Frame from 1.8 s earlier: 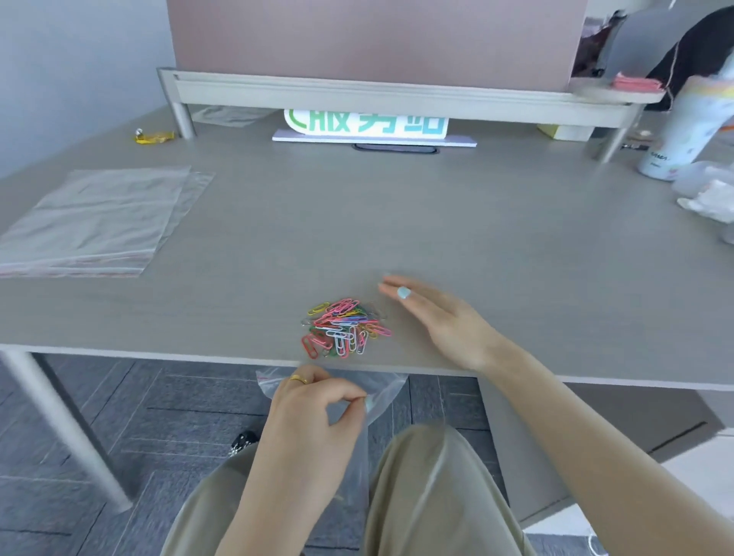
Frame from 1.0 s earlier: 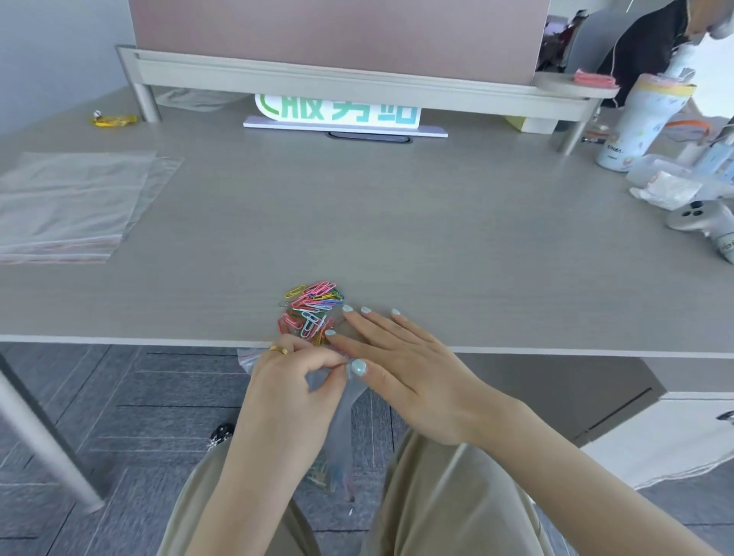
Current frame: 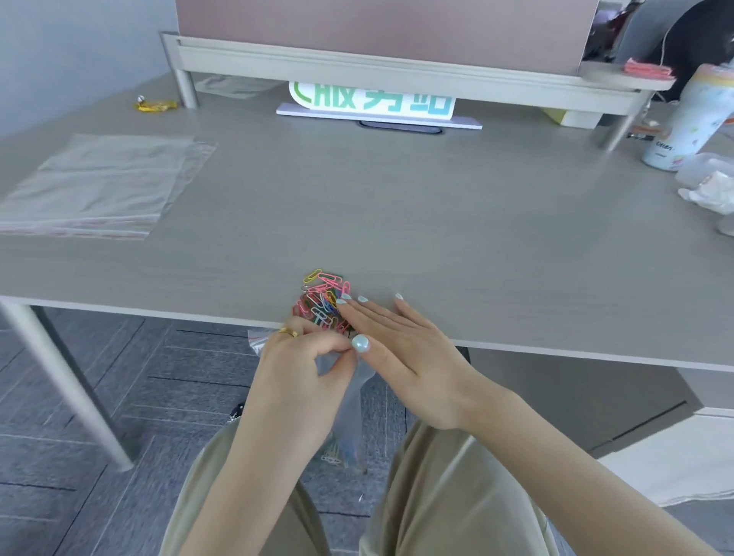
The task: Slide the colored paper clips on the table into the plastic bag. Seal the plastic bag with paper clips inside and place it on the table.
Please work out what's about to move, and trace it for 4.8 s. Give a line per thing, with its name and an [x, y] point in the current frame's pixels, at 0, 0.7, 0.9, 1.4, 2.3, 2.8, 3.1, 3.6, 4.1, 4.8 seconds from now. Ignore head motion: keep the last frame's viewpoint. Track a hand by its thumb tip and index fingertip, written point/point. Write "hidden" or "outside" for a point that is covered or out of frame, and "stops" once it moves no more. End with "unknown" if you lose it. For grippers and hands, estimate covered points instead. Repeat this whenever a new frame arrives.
pile of colored paper clips: [322, 302] [318, 312] [328, 320] [327, 449] [300, 534] outside [213, 475] [264, 158] [277, 181] [293, 212]
clear zip bag: [347, 410] [334, 403] [338, 405] [346, 401] [283, 451] [257, 469] [208, 323] outside [291, 194] [263, 253]
left hand: [359, 344]/[370, 347] [335, 344]/[347, 345] [343, 345]/[354, 347] [344, 346]/[358, 353] [225, 423]/[231, 420] [183, 366]/[166, 331] [58, 26]/[26, 46] outside [222, 177]/[194, 162] [297, 309]/[296, 318]
right hand: [361, 339]/[337, 301] [305, 273]/[282, 308] [314, 281]/[284, 320] [334, 255]/[273, 285] [315, 384]/[307, 393] [322, 382]/[367, 381] [326, 152]/[378, 183] outside [370, 190]/[374, 175] [338, 305]/[331, 308]

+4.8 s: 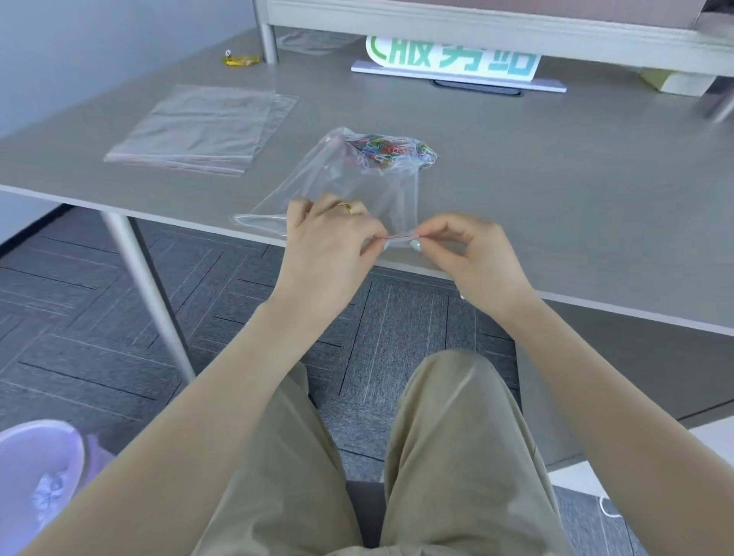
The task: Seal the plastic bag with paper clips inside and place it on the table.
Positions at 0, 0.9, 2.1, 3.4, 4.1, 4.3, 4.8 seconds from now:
pile of colored paper clips: [384, 150] [386, 150] [390, 148] [381, 149] [384, 147] [394, 154] [400, 153]
clear zip bag: [356, 186] [356, 182] [355, 173] [376, 178] [387, 172] [398, 176] [401, 170]
left hand: [380, 240]/[377, 250] [401, 234]/[388, 240] [382, 212]/[372, 225] [385, 218]/[378, 228] [384, 202]/[383, 214] [387, 189]/[391, 200] [393, 182]/[393, 194]
right hand: [416, 242]/[413, 241] [419, 234]/[417, 239] [397, 213]/[394, 213] [413, 219]/[412, 223] [409, 208]/[405, 216] [411, 205]/[402, 205] [410, 195]/[401, 194]

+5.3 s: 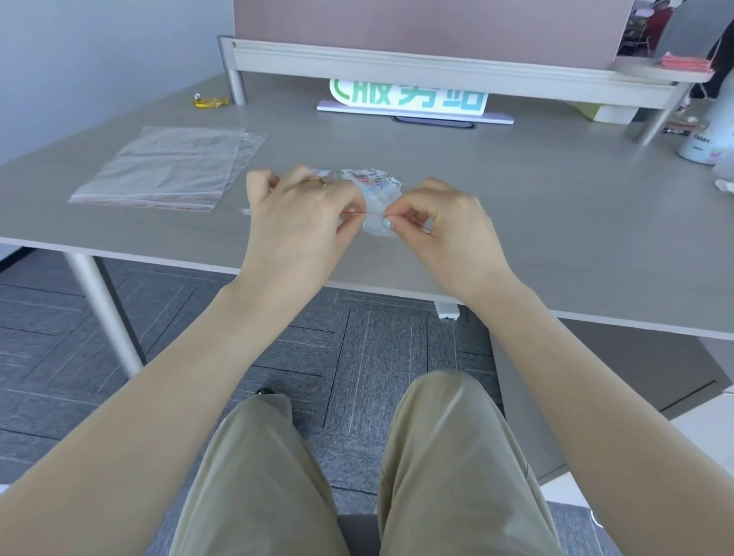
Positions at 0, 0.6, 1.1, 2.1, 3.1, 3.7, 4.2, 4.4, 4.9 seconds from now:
pile of colored paper clips: [365, 179] [369, 178] [372, 175] [374, 171] [364, 176] [363, 174] [347, 170] [342, 168] [344, 159]
clear zip bag: [373, 199] [373, 196] [374, 193] [368, 186] [364, 195] [357, 194] [378, 145] [374, 100] [356, 75]
left hand: [354, 210]/[350, 217] [362, 215]/[355, 220] [353, 206]/[350, 220] [347, 205]/[343, 221] [351, 195]/[331, 212] [322, 184]/[311, 204] [351, 172]/[335, 135] [333, 129]/[341, 137] [325, 45]/[333, 50]
right hand: [392, 218]/[387, 224] [390, 217]/[383, 221] [390, 214]/[383, 214] [380, 205]/[378, 211] [369, 204]/[362, 201] [384, 191]/[387, 198] [409, 132]/[409, 144] [429, 48]/[442, 12] [401, 102]/[403, 106]

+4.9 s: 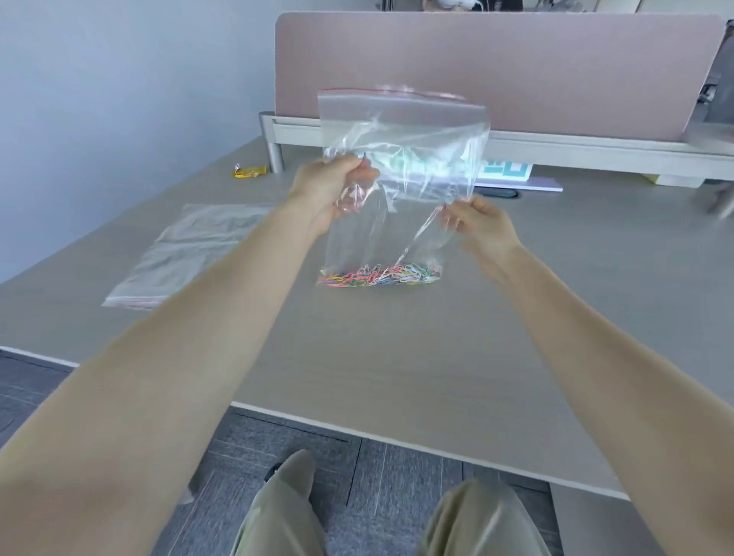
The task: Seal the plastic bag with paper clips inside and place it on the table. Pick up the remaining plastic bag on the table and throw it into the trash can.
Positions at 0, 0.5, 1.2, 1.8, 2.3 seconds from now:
pile of colored paper clips: [380, 275] [422, 285] [405, 289] [405, 289] hidden
clear zip bag: [396, 193] [411, 255] [390, 267] [390, 267] hidden
stack of empty clear zip bags: [183, 252] [183, 252] [214, 264] [16, 391] outside
left hand: [363, 157]/[372, 164] [329, 236]/[325, 243] [167, 247]/[155, 252] outside unknown
right hand: [444, 206]/[447, 214] [466, 211]/[478, 192] [255, 248]/[271, 230] [137, 327]/[130, 295] outside

